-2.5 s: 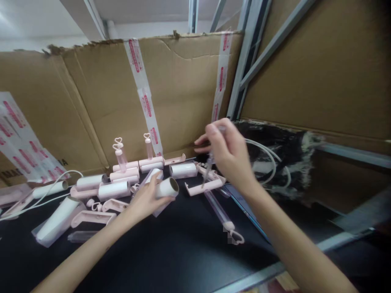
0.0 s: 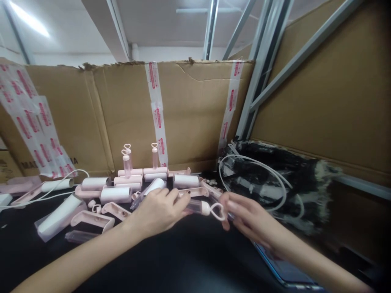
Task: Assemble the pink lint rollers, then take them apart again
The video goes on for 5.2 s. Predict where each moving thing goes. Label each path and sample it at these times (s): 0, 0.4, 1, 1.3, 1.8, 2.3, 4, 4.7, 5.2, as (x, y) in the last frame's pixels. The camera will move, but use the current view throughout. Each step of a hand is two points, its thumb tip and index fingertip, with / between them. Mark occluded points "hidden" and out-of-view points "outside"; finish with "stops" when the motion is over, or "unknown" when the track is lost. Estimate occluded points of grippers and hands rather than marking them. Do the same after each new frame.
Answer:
clear-handled screwdriver: hidden hidden hidden hidden (207, 217) (207, 217) (233, 222) hidden hidden
white lint roll: (158, 213) (158, 213) (158, 213) (158, 213) (151, 212) (153, 206) (162, 189) stops
translucent roller cover: (159, 221) (159, 221) (159, 221) (159, 221) (151, 221) (152, 214) hidden hidden hidden
translucent roller handle: (192, 208) (194, 265) (168, 213) hidden hidden hidden hidden hidden hidden
pink heart-shaped cap: (214, 211) (212, 266) (200, 216) (197, 203) (205, 204) stops
white lint roll: hidden hidden hidden hidden hidden hidden (142, 227) (154, 212) (174, 201)
pink roller frame: (155, 171) (155, 171) (155, 171) (155, 171) (155, 171) (163, 164) (147, 220) (161, 200) (197, 186)
translucent roller handle: (155, 160) (155, 160) (155, 160) (155, 160) (155, 159) (158, 159) (177, 245) (178, 226) hidden
pink heart-shaped cap: (155, 146) (155, 146) (155, 146) (155, 146) (155, 146) (161, 151) (184, 254) hidden hidden
translucent roller cover: (155, 177) (155, 177) (155, 177) (155, 177) (155, 177) (162, 172) (175, 222) stops
left hand: (190, 211)/(188, 196) (177, 249)/(183, 247) (163, 220)/(165, 208) (184, 182)/(180, 171) (159, 174)/(154, 160) (157, 166)/(158, 155) (169, 218)/(164, 202) (170, 221)/(161, 205) (192, 209)/(179, 194)
right hand: (218, 195)/(220, 212) (213, 246)/(238, 284) unknown

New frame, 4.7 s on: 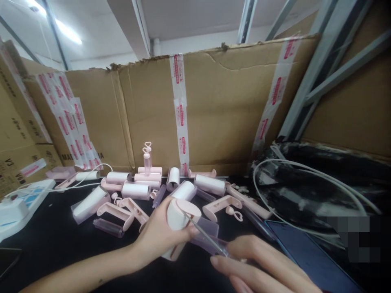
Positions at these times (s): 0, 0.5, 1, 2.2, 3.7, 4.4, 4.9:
clear-handled screwdriver: hidden hidden (224, 190) (239, 207) (220, 193) (204, 189) (202, 188)
white lint roll: (176, 216) (190, 207) (189, 170) (195, 194) (171, 170) (178, 169) (179, 186)
pink roller frame: (188, 209) (225, 201) (212, 162) (220, 186) (205, 203) hidden hidden
left hand: (193, 229)/(183, 210) (221, 222)/(206, 202) (212, 173)/(194, 167) (207, 205)/(203, 189) (177, 179)/(172, 166) (189, 187)/(176, 168) (186, 204)/(182, 183)

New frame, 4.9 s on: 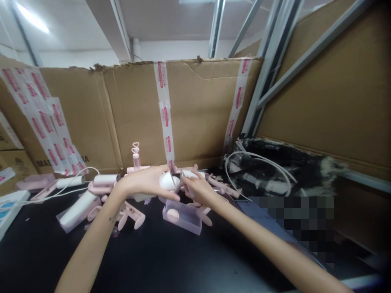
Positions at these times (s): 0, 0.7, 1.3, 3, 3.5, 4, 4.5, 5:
clear-handled screwdriver: (188, 181) (220, 180) (198, 181) hidden hidden (244, 207) (209, 178) (211, 188)
pink roller frame: (205, 214) (205, 214) (205, 214) (205, 214) (205, 214) (205, 214) (205, 214) (201, 204)
white lint roll: (167, 181) (195, 213) (169, 211) (177, 207) stops
pink roller frame: hidden (194, 187) (191, 186) hidden hidden hidden (200, 208) (180, 208)
translucent roller handle: hidden hidden hidden hidden hidden (143, 239) (184, 178) (170, 183)
translucent roller cover: (182, 216) (182, 216) (171, 217) stops
left hand: (178, 194)/(172, 177) (197, 224)/(202, 206) (176, 222)/(175, 192) unknown
right hand: (187, 188)/(184, 188) (208, 185)/(211, 185) (195, 189)/(193, 181) unknown

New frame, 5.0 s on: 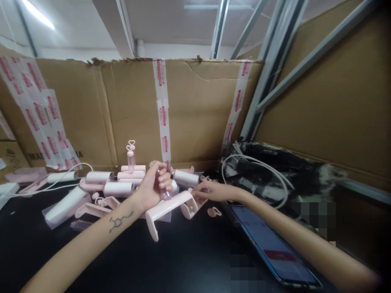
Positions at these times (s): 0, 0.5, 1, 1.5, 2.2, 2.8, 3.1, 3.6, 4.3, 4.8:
clear-handled screwdriver: (205, 190) (202, 181) (191, 178) (200, 157) (204, 146) (196, 139) (194, 133) hidden hidden hidden
pink roller frame: (193, 205) (205, 208) stops
pink roller frame: (169, 207) (165, 202) (165, 209) (184, 192) (190, 175) (186, 164) (181, 159) (165, 164) (228, 221) (217, 192)
translucent roller handle: (161, 181) (157, 179) (158, 183) (167, 162) (178, 150) (175, 140) (171, 137) (144, 146) (192, 226) (200, 229)
left hand: (168, 164)/(158, 173) (164, 162)/(154, 171) (166, 167)/(155, 175) (183, 149)/(176, 165) (189, 135)/(182, 144) (187, 124)/(177, 132) (182, 123)/(175, 132) (151, 124)/(147, 142) (194, 251)/(195, 213) unknown
right hand: (193, 192)/(198, 202) (192, 185)/(199, 192) (183, 185)/(186, 185) (183, 218)/(180, 163) (186, 187)/(189, 159) (180, 173)/(184, 150) (176, 170)/(183, 148) (204, 179)/(191, 168) (201, 214)/(195, 204) unknown

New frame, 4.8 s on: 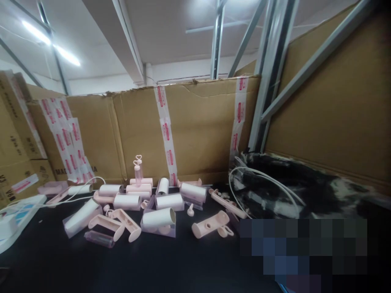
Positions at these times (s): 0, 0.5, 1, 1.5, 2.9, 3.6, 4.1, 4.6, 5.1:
clear-handled screwdriver: hidden hidden hidden hidden hidden hidden (177, 215) (177, 215) (184, 200)
pink roller frame: (213, 208) (210, 191) (192, 179) (187, 182) hidden (189, 210) (197, 214) (187, 185) (186, 183)
translucent roller handle: (192, 243) (201, 247) hidden hidden hidden hidden hidden hidden hidden
white lint roll: hidden hidden hidden hidden (194, 222) (151, 241) (133, 245) (143, 244) (137, 229)
pink roller frame with heart handle: (139, 188) (139, 188) (139, 188) (139, 186) (196, 204) (163, 253) (150, 256) (159, 255) (150, 236)
translucent roller cover: (140, 194) (140, 194) (140, 194) (141, 193) (175, 250) stops

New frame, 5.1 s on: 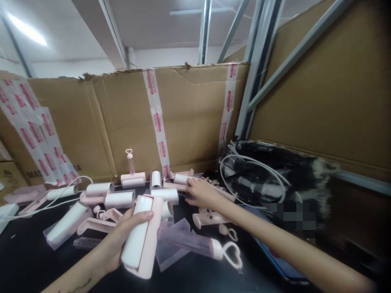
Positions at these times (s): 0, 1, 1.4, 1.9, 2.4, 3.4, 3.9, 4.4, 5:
clear-handled screwdriver: (186, 195) hidden (234, 204) (212, 183) (226, 184) (227, 187) (229, 178) (205, 218) (198, 210)
white lint roll: (137, 231) (177, 178) (184, 184) (172, 170) (175, 168) (171, 170) (157, 170) (167, 206) (151, 197)
pink roller frame with heart handle: (152, 236) (189, 170) (194, 176) (181, 165) (186, 165) (188, 168) (188, 190) stops
pink roll end plug: hidden hidden hidden hidden hidden hidden (161, 168) (179, 209) (176, 225)
left hand: (153, 212)/(152, 211) (189, 181)/(182, 170) (190, 187)/(184, 176) (179, 172)/(170, 166) (181, 170)/(170, 164) (177, 176)/(173, 168) (163, 174)/(157, 163) (167, 212)/(171, 197) (160, 204)/(156, 184)
right hand: (188, 198)/(189, 195) (243, 210)/(227, 191) (219, 212)/(208, 200) (193, 191)/(188, 191) (195, 184)/(189, 187) (191, 185)/(185, 190) (195, 174)/(192, 177) (182, 211)/(176, 197) (183, 212)/(181, 206)

